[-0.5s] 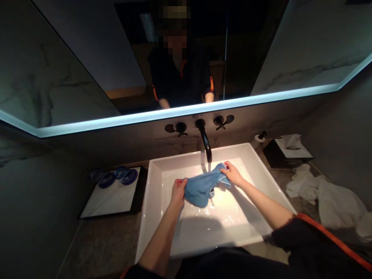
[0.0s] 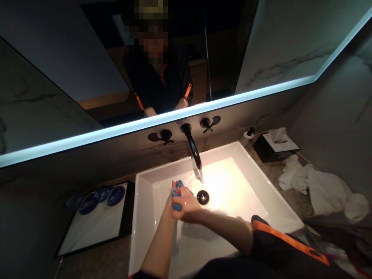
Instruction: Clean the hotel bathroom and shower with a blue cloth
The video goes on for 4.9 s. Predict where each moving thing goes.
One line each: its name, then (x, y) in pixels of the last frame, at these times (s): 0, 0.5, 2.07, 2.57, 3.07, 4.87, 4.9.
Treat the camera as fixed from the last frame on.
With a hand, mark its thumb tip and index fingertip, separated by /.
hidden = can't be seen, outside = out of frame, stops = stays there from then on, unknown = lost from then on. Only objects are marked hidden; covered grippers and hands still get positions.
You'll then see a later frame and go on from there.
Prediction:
blue cloth: (177, 195) (193, 195) (188, 189) (194, 189) (195, 193) stops
right hand: (174, 209)/(174, 204) (189, 187)/(188, 190) (192, 185)/(191, 188) (206, 179)/(208, 176) (201, 185)/(203, 181) (189, 182)/(190, 185) (193, 177)/(194, 180)

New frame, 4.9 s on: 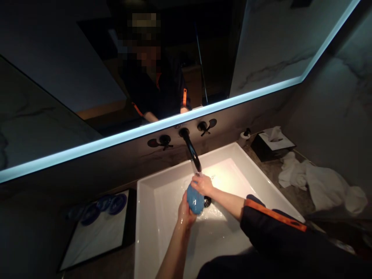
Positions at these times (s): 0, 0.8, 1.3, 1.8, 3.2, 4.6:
blue cloth: (195, 199) (207, 185) (195, 193) (197, 193) (248, 195) (215, 198)
left hand: (189, 189)/(196, 190) (209, 179)/(209, 176) (196, 186)/(199, 176) (200, 186)/(202, 177) (238, 196)/(248, 184) (218, 187)/(217, 185)
right hand: (194, 181)/(194, 184) (231, 185)/(227, 185) (207, 208)/(210, 207) (174, 163)/(175, 164) (249, 183)/(242, 184) (213, 209)/(215, 196)

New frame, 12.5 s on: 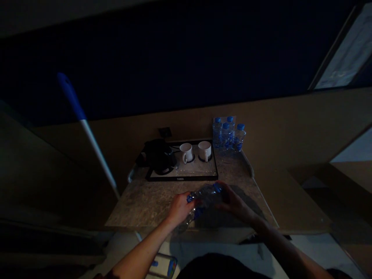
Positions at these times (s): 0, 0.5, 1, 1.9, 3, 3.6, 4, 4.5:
clear plastic bottle with blue cap: (201, 201) (190, 211) (189, 202) (184, 196) stops
clear plastic bottle with blue cap: (226, 137) (226, 137) (221, 138) (202, 222) (203, 216) (210, 207) (215, 204) (215, 204)
clear plastic bottle with blue cap: (239, 138) (239, 138) (239, 138) (239, 138) (239, 138) (239, 138) (236, 145) (205, 206)
left hand: (198, 200)/(194, 205) (191, 208)/(185, 211) (189, 204)/(184, 189) (202, 220)/(203, 225) (201, 205)/(202, 206) (209, 204)/(204, 192) (217, 190)/(208, 171) (199, 206)/(203, 214)
right hand: (212, 204)/(211, 185) (211, 204)/(205, 192) (218, 128)/(219, 125) (238, 194)/(230, 191) (221, 205)/(218, 184) (230, 154)/(232, 156) (238, 129)/(243, 128) (243, 181)/(238, 174)

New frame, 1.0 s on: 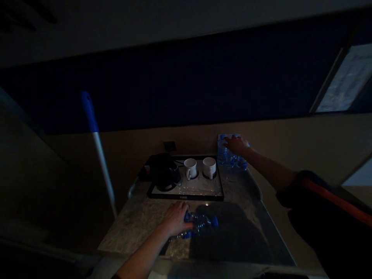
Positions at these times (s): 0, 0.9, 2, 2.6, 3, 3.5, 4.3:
clear plastic bottle with blue cap: (228, 155) (211, 253) (212, 245) (220, 234) (227, 232) stops
clear plastic bottle with blue cap: (244, 161) (244, 161) (244, 161) (244, 161) (244, 163) (214, 232) (196, 256)
left hand: (194, 228)/(188, 209) (211, 250)/(210, 257) (208, 230)/(209, 231) (216, 230)/(210, 214) (225, 213)/(215, 191) (209, 233)/(212, 243) (194, 239)/(195, 243)
right hand: (225, 145)/(226, 142) (250, 221)/(241, 216) (231, 232)/(227, 207) (239, 173)/(241, 175) (246, 148)/(251, 147) (257, 206)/(249, 197) (204, 242)/(201, 232)

